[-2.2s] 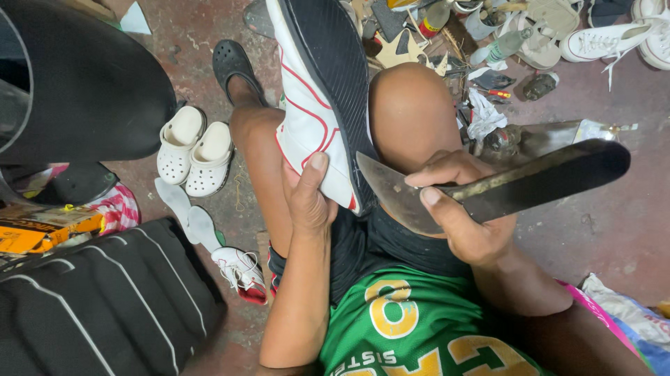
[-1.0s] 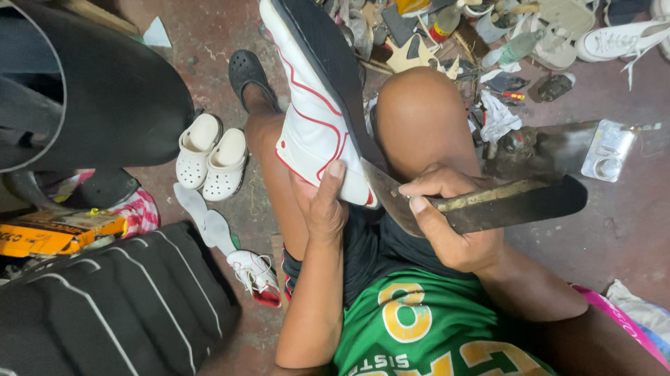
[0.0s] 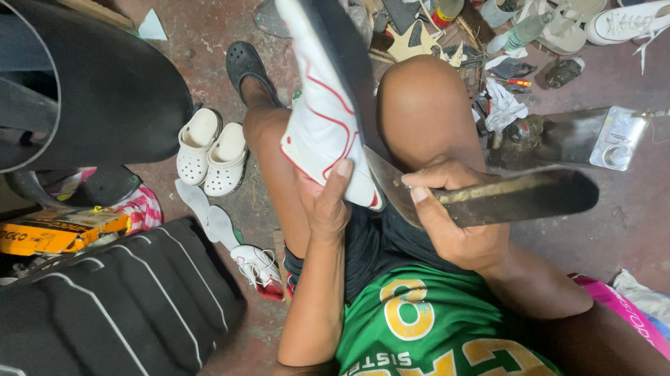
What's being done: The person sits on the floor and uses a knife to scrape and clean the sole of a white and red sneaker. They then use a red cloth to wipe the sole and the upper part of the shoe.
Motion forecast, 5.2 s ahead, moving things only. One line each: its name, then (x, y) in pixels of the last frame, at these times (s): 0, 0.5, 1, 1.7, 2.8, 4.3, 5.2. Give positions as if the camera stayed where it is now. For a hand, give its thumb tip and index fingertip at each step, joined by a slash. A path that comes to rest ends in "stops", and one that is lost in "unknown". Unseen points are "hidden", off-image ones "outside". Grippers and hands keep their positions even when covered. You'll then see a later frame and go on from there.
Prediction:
white and red sneaker with black sole: (330, 104) (338, 112) (341, 148) (372, 187) (310, 123) (319, 98) (289, 96)
large knife with dark handle: (479, 198) (531, 174) (624, 149) (547, 175) (385, 168) (476, 91) (418, 170)
left hand: (346, 163)/(314, 122) (328, 168)/(322, 123) (311, 194)/(329, 132) (333, 215)/(339, 143) (284, 95)/(305, 89) (310, 116)/(310, 50) (241, 97)/(275, 40)
right hand: (417, 186)/(412, 179) (473, 160)/(463, 141) (561, 109)/(532, 83) (433, 150)/(491, 174) (350, 175)/(378, 158) (473, 92)/(456, 62) (373, 160)/(366, 143)

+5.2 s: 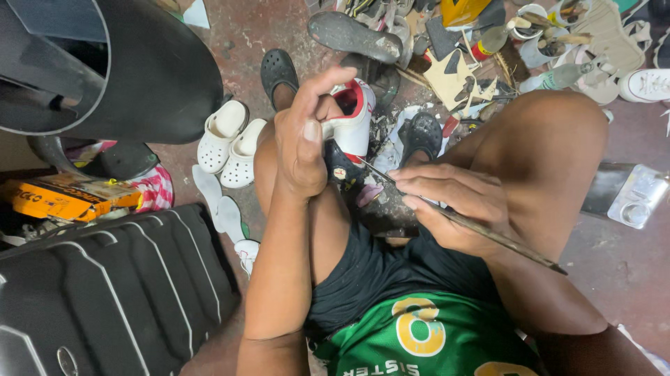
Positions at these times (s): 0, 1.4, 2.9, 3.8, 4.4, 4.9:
white and red sneaker with black sole: (348, 127) (344, 129) (342, 145) (337, 125) (307, 123) (298, 123)
large knife with dark handle: (450, 213) (520, 148) (417, 238) (494, 190) (379, 148) (388, 151)
left hand: (310, 124)/(342, 73) (264, 80)/(284, 55) (317, 94)/(329, 72) (278, 96)/(284, 73) (246, 178)/(258, 147) (278, 186)/(281, 139)
right hand: (408, 195)/(406, 179) (501, 138)/(490, 128) (384, 223)/(375, 191) (433, 176)/(426, 161) (393, 126)/(351, 117) (355, 162)/(347, 134)

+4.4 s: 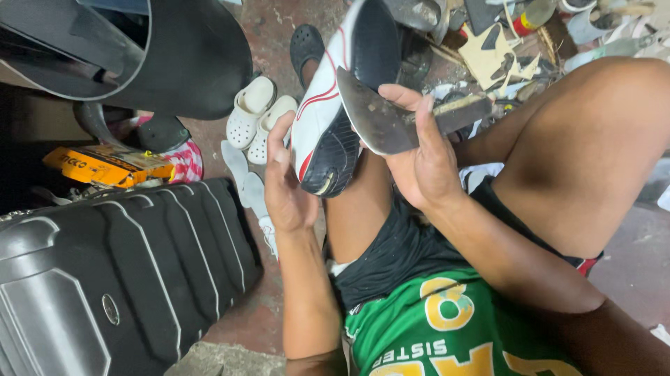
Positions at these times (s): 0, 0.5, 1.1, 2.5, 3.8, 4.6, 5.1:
white and red sneaker with black sole: (340, 96) (331, 96) (276, 100) (286, 103) stops
large knife with dark handle: (414, 123) (424, 126) (445, 237) (426, 239) (424, 211) (416, 203) (420, 220)
left hand: (278, 149)/(290, 120) (309, 158)/(312, 114) (300, 163)/(275, 127) (309, 161)/(279, 134) (281, 161)/(275, 124) (298, 160)/(267, 125) (302, 155)/(265, 127)
right hand: (432, 99)/(386, 91) (389, 135)/(382, 108) (394, 216)/(386, 204) (391, 220)/(380, 208) (377, 211)/(367, 200) (372, 203)/(366, 193) (379, 204)/(373, 192)

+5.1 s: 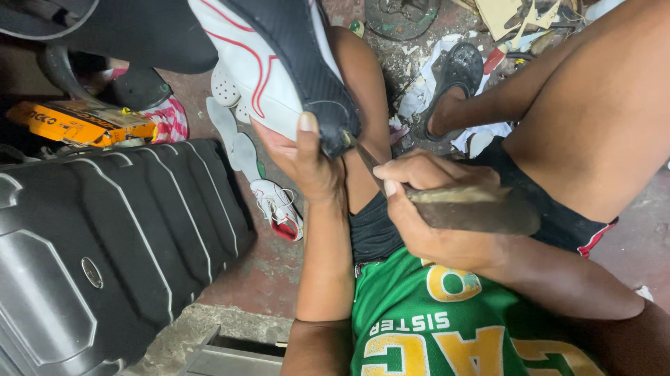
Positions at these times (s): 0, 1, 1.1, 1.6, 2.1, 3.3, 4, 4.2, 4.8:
white and red sneaker with black sole: (285, 57) (278, 62) (277, 63) (275, 62) (272, 62) (272, 67) (271, 64) (267, 65) (267, 71)
large knife with dark handle: (434, 201) (406, 204) (415, 203) (410, 195) (431, 197) (419, 197) (419, 198) (419, 199) (405, 211)
left hand: (303, 120)/(261, 86) (266, 118)/(282, 92) (268, 120)/(280, 92) (283, 110)/(257, 76) (268, 115)/(266, 84) (269, 121)/(266, 89) (265, 121)/(272, 92) (267, 124)/(264, 87) (288, 124)/(249, 90)
right hand: (389, 181)/(383, 168) (366, 192)/(358, 181) (366, 191)/(359, 180) (370, 179)/(363, 167) (374, 179)/(366, 166) (364, 181)/(359, 169) (364, 189)/(360, 177) stops

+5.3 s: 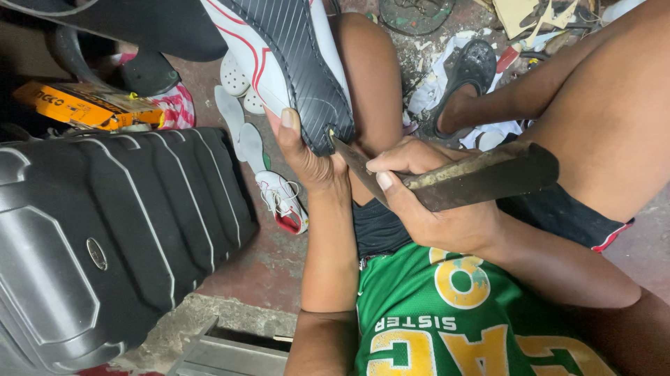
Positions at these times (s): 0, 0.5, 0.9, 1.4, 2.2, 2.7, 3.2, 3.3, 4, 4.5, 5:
white and red sneaker with black sole: (288, 57) (291, 59) (286, 57) (291, 58) (289, 55) (300, 59) (302, 68) (299, 68) (293, 68) stops
large knife with dark handle: (440, 186) (441, 191) (461, 198) (430, 208) (434, 204) (444, 169) (451, 131) (455, 119) (447, 181) (426, 182) (431, 198)
left hand: (288, 118)/(271, 69) (292, 122)/(269, 73) (296, 122)/(268, 76) (306, 113)/(269, 79) (318, 111)/(272, 85) (324, 113)/(270, 81) (305, 116)/(269, 73) (303, 118)/(267, 74) (298, 120)/(270, 80) (306, 117)/(267, 83) (309, 118)/(265, 77)
right hand: (380, 176)/(379, 166) (383, 185)/(378, 175) (394, 171)/(391, 159) (391, 172)/(388, 165) (394, 179)/(391, 169) (397, 165)/(394, 153) (398, 149)/(393, 148) (402, 148)/(394, 147) (386, 175)/(386, 167) (379, 178)/(384, 169) (398, 201)/(399, 192)

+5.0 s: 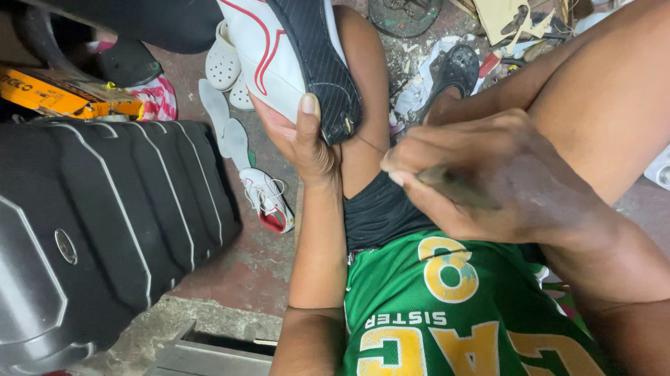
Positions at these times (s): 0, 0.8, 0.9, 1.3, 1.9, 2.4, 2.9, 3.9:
white and red sneaker with black sole: (293, 52) (297, 55) (301, 54) (301, 54) (289, 42) (295, 39) (289, 39) (298, 33)
large knife with dark handle: (434, 178) (433, 149) (432, 141) (398, 160) (480, 150) (436, 187) (505, 155) (558, 146)
left hand: (310, 103)/(266, 63) (321, 99)/(264, 66) (329, 97)/(260, 65) (330, 99)/(256, 64) (291, 105)/(256, 50) (329, 106)/(250, 60) (278, 94)/(254, 39) (264, 80)/(274, 36)
right hand: (402, 181)/(403, 171) (395, 163)/(399, 158) (391, 158)/(393, 147) (407, 164)/(400, 146) (406, 167)/(397, 161) (411, 193)/(411, 183) (411, 176)/(403, 165) (449, 171)/(433, 156)

